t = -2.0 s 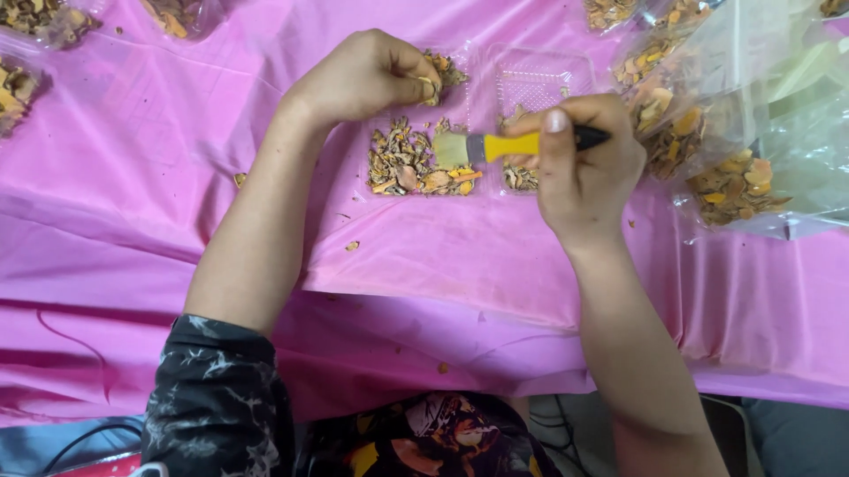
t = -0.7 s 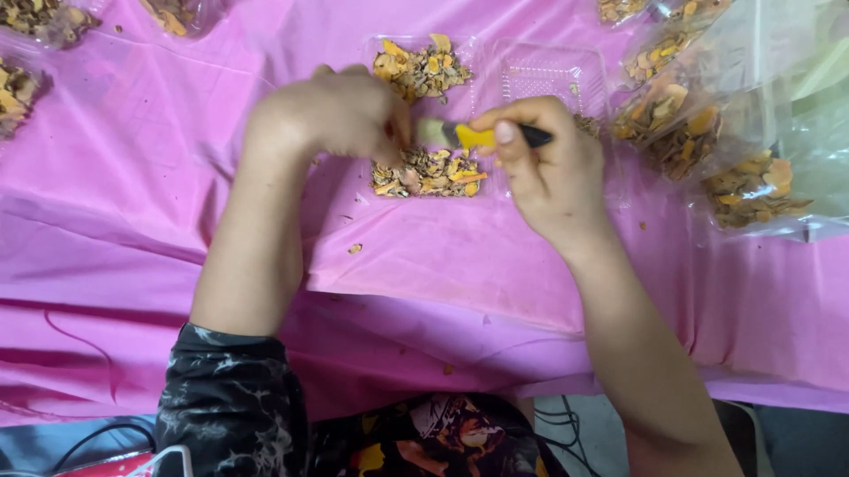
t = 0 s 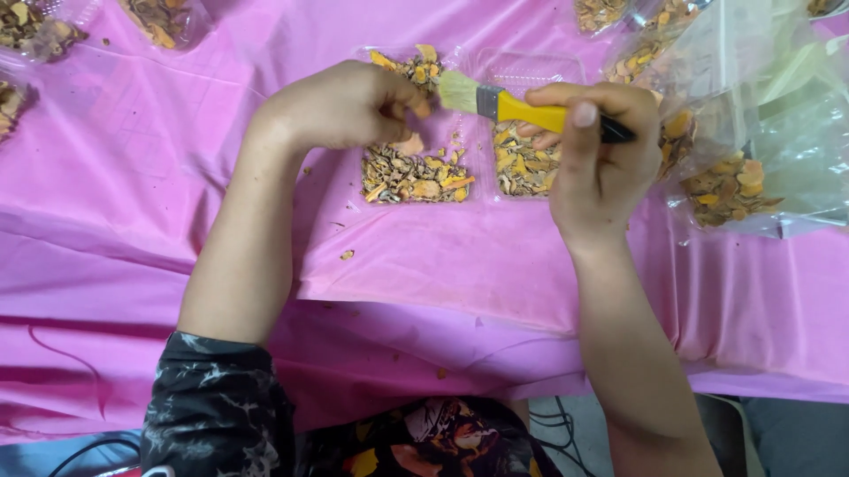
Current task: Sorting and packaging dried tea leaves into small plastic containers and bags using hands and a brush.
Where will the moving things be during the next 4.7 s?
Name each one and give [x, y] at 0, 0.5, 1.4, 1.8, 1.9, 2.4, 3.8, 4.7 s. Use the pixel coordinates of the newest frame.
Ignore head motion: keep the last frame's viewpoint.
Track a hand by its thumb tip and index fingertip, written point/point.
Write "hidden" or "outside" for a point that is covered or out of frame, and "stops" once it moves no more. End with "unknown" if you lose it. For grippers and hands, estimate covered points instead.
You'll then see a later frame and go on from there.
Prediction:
yellow and black handled brush: [531, 111] [511, 135] [564, 107] [534, 130] [563, 100] [553, 109] [559, 112] [532, 128]
round peach-colored dried slice: [409, 143] [413, 99] [427, 80] hidden hidden hidden hidden hidden
round orange dried slice: [426, 189] [426, 189] [426, 189] [426, 189] [426, 189] [426, 189] hidden [452, 41]
small bright orange dried piece: hidden hidden [457, 150] [445, 65] [443, 63] hidden hidden hidden
left hand: [403, 137]/[423, 128] [407, 102]/[430, 99] [443, 154]/[435, 157] [435, 84]/[435, 77] [443, 83]/[441, 76] [431, 94]/[413, 75] [451, 161]/[417, 142] [433, 42]/[438, 43]
right hand: [587, 110]/[575, 103] [575, 119]/[557, 114] [627, 94]/[616, 92] [596, 123]/[574, 111] [622, 120]/[610, 104] [608, 95]/[595, 94] [614, 98]/[598, 98] [584, 118]/[557, 110]

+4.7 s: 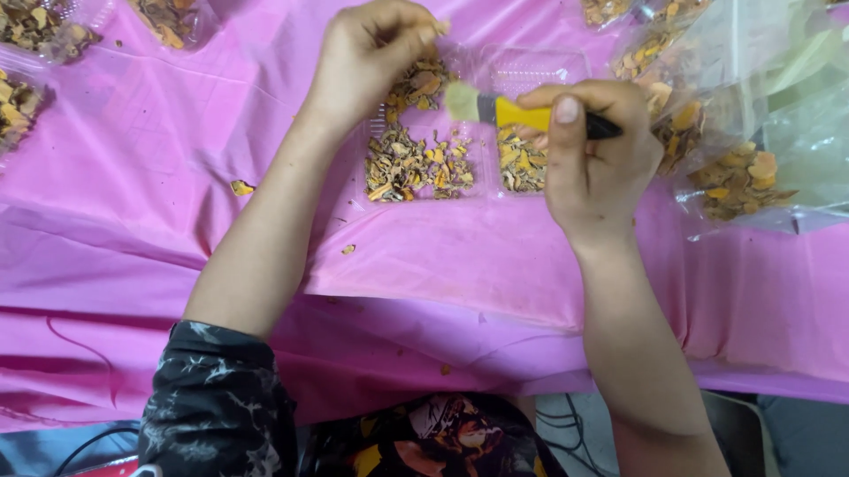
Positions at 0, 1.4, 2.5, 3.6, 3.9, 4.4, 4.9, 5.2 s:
yellow and black handled brush: [527, 115] [548, 95] [524, 99] [536, 102] [543, 111] [549, 107] [555, 104] [539, 103]
left hand: [432, 34]/[437, 35] [422, 56]/[430, 51] [428, 73]/[446, 64] [431, 102]/[443, 109] [437, 75]/[443, 79] [419, 49]/[423, 57] [434, 149]/[429, 151] [436, 90]/[451, 89]
right hand: [578, 103]/[553, 97] [598, 86]/[585, 82] [580, 109]/[554, 103] [608, 88]/[599, 89] [603, 99]/[579, 93] [605, 84]/[592, 86] [612, 79]/[598, 82] [594, 95]/[580, 96]

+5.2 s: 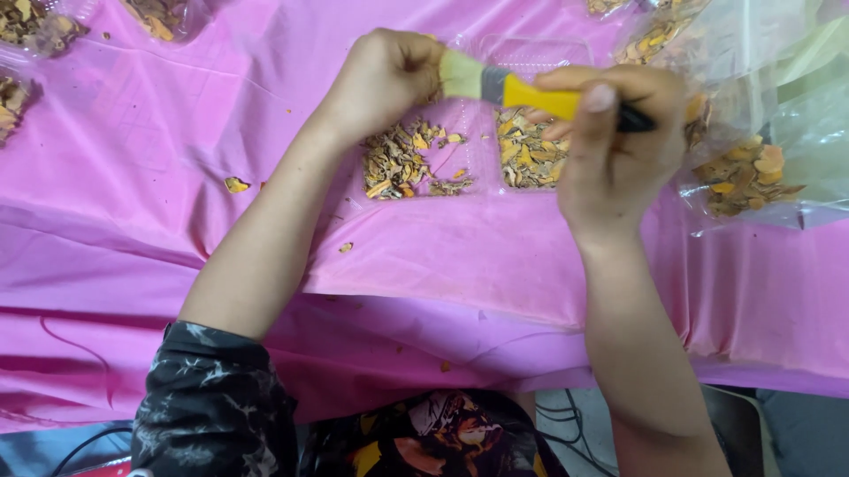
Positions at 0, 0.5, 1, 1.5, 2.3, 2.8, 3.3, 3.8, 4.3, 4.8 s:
yellow and black handled brush: [541, 98] [543, 106] [552, 102] [519, 100] [554, 98] [568, 100] [542, 122] [567, 109] stops
left hand: [434, 83]/[450, 82] [420, 50]/[434, 45] [415, 128]/[406, 148] [426, 65]/[430, 81] [400, 178]/[394, 139] [414, 113]/[419, 118] [445, 38]/[445, 36] [394, 110]/[394, 109] [404, 171]/[380, 147] [411, 115]/[379, 129]
right hand: [599, 90]/[584, 90] [595, 90]/[570, 88] [607, 82]/[596, 80] [575, 98]/[542, 94] [612, 77]/[594, 78] [636, 82]/[617, 83] [603, 95]/[581, 97] [620, 77]/[599, 88] stops

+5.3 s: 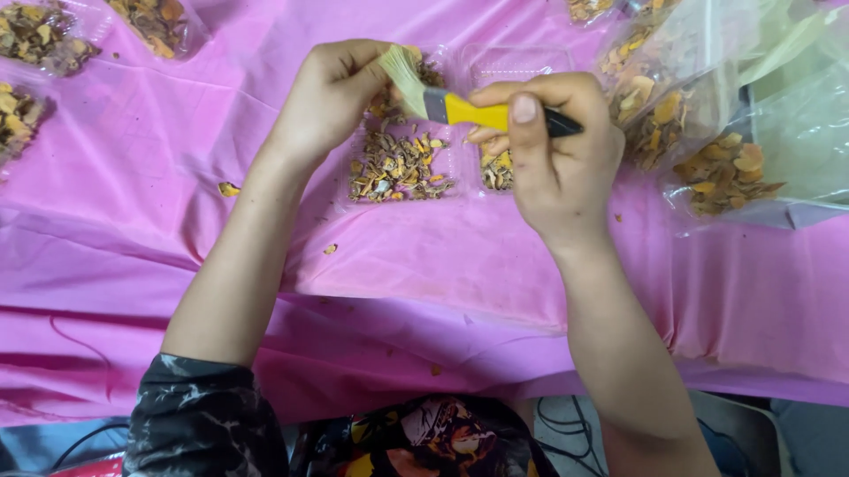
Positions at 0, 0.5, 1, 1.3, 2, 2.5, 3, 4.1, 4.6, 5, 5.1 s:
yellow and black handled brush: [478, 114] [512, 97] [463, 104] [409, 127] [424, 111] [449, 108] [455, 112] [439, 154] [509, 192] stops
left hand: [398, 59]/[414, 69] [383, 110]/[366, 108] [370, 157]/[375, 140] [349, 147]/[347, 150] [337, 138]/[333, 140] [393, 163]/[388, 133] [383, 182]/[367, 187] [383, 95]/[406, 87] [410, 112]/[387, 106] [386, 166]/[393, 170] [392, 161]/[389, 168]
right hand: [536, 96]/[529, 99] [554, 76]/[552, 78] [484, 96]/[477, 93] [436, 123]/[430, 119] [452, 117]/[448, 109] [475, 102]/[472, 99] [475, 110]/[470, 102] [502, 192]/[490, 155] [570, 202]/[568, 198] [563, 207]/[563, 204] [562, 206]/[564, 203]

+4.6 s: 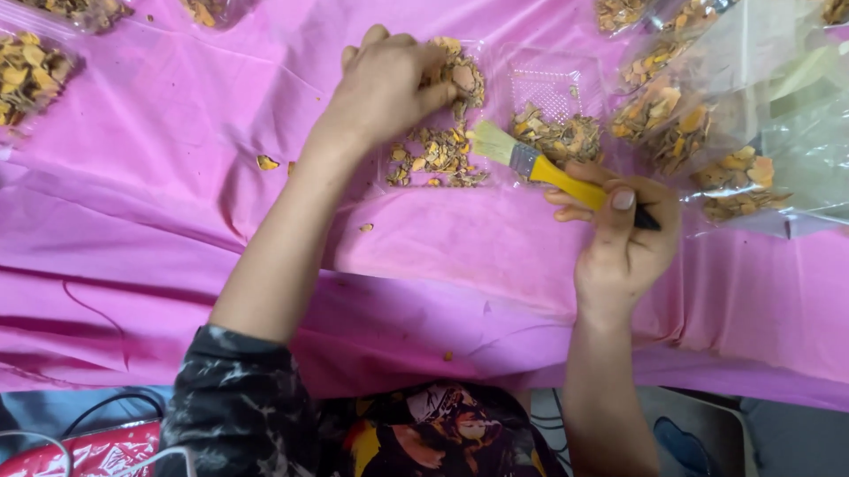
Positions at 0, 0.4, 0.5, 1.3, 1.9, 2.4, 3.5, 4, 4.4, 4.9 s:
yellow and black handled brush: [560, 178] [554, 179] [557, 177] [565, 184] [572, 198] [573, 187] [567, 209] [594, 220] [592, 220] [561, 200]
left hand: [451, 96]/[427, 89] [421, 149]/[425, 153] [428, 144]/[424, 150] [466, 64]/[465, 78] [419, 177]/[416, 147] [447, 92]/[441, 98] [465, 52]/[449, 59] [451, 163]/[447, 133] [446, 141]/[439, 145] [450, 125]/[437, 133]
right hand: [623, 188]/[615, 186] [615, 193]/[610, 192] [615, 192]/[611, 191] [631, 204]/[624, 196] [639, 220]/[640, 211] [638, 206]/[638, 200] [624, 232]/[624, 218] [656, 245]/[652, 233] [650, 241]/[649, 232] [617, 232]/[617, 222]

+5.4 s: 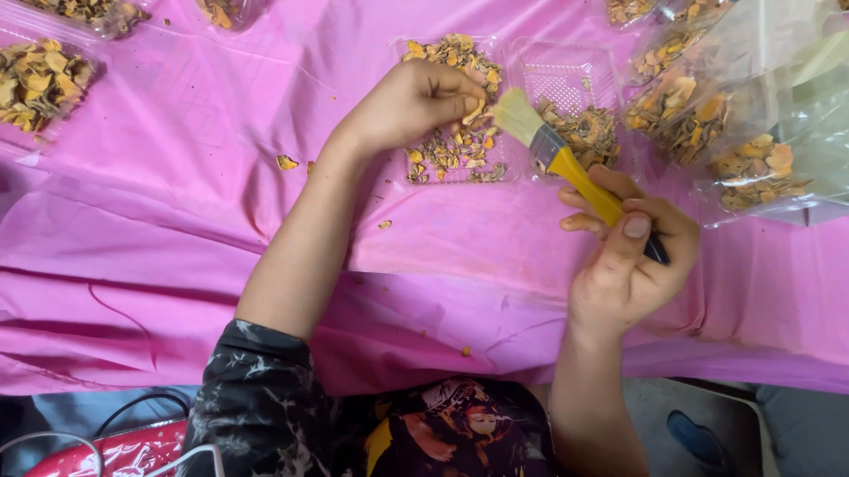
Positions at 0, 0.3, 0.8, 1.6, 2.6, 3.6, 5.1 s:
yellow and black handled brush: [578, 179] [581, 172] [548, 186] [601, 204] [560, 196] [608, 213] [589, 180]
left hand: [476, 105]/[489, 109] [481, 100]/[496, 99] [482, 95]/[494, 93] [473, 154]/[461, 133] [478, 73]/[479, 84] [442, 123]/[446, 140] [462, 127]/[475, 132]
right hand: [633, 215]/[632, 207] [639, 207]/[632, 197] [602, 207]/[594, 199] [662, 228]/[657, 218] [608, 218]/[601, 208] [670, 236]/[664, 226] [646, 217]/[642, 207]

